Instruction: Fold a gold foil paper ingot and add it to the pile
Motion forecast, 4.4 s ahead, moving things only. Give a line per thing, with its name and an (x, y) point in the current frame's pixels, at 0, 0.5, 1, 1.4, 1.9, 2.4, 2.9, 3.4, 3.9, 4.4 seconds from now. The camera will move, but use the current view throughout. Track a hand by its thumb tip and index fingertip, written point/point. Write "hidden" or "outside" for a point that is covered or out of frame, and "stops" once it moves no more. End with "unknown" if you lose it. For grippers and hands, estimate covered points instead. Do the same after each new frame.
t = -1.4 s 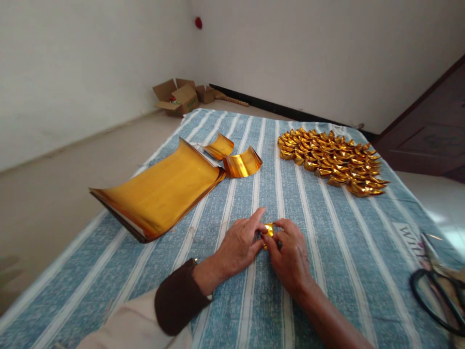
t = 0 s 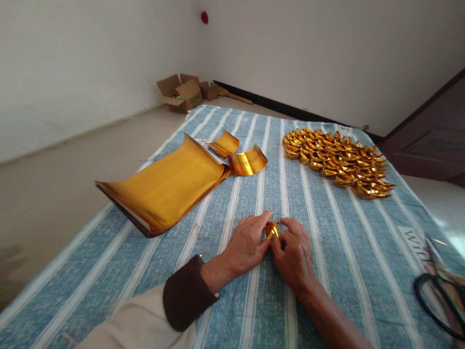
left hand: (271, 240)/(274, 215) (270, 239)/(274, 215) (269, 239)/(275, 217) (270, 239)/(275, 219) (272, 239)/(277, 234) (270, 239)/(278, 236) (270, 238)/(275, 238) stops

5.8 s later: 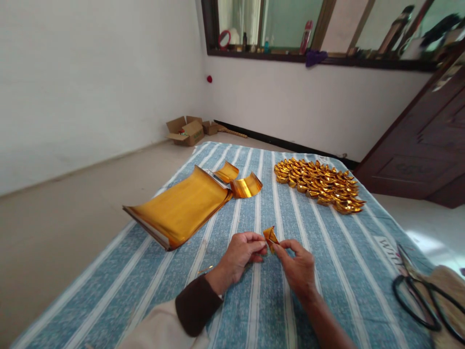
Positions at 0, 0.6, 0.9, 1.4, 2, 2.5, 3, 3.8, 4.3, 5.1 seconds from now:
right hand: (276, 243)/(278, 250) (274, 243)/(275, 250) (275, 244)/(276, 250) (274, 245)/(276, 249) (275, 249)/(268, 242) (273, 252)/(267, 247) (272, 252)/(268, 250) (272, 253)/(266, 245) (274, 250)/(268, 249) (272, 251)/(266, 242)

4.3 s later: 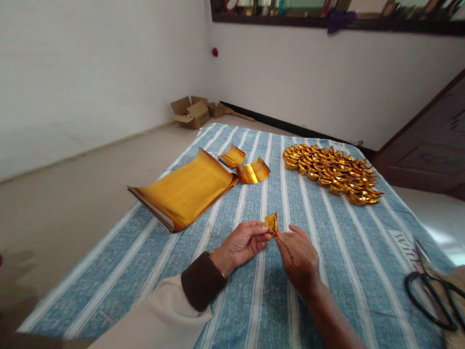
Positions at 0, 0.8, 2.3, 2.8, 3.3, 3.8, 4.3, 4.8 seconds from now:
left hand: (270, 230)/(264, 228) (270, 232)/(266, 228) (268, 225)/(268, 226) (273, 230)/(276, 227) (278, 238)/(282, 227) (273, 232)/(269, 226) (267, 227)/(266, 224) (268, 228)/(268, 226)
right hand: (279, 239)/(273, 237) (277, 239)/(271, 230) (285, 236)/(276, 236) (282, 235)/(281, 226) (285, 232)/(279, 226) (281, 236)/(275, 228) (278, 239)/(274, 227) (279, 240)/(271, 230)

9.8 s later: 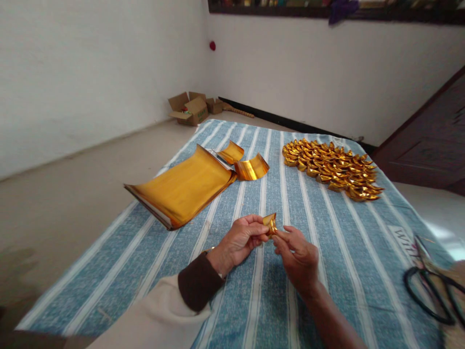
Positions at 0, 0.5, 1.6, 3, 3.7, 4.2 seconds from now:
folded gold foil ingot: (270, 224) (271, 224) (275, 221) (276, 231) (287, 215) (314, 197)
left hand: (269, 229)/(265, 224) (270, 228)/(265, 223) (272, 229)/(267, 221) (274, 234)/(280, 233) (269, 227)/(269, 210) (264, 224)/(266, 214)
right hand: (276, 236)/(269, 235) (277, 235)/(271, 236) (279, 232)/(278, 224) (279, 233)/(274, 231) (294, 221)/(289, 216) (322, 203)/(315, 198)

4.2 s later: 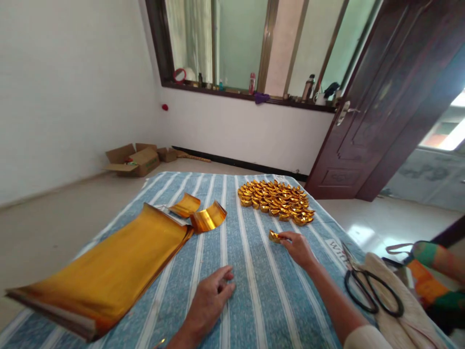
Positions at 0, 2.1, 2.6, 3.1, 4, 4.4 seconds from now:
folded gold foil ingot: (274, 236) hidden (235, 197) (235, 198) hidden hidden
small gold foil sheet: (209, 218) (209, 218) (209, 218) (207, 222) (238, 274) (241, 278)

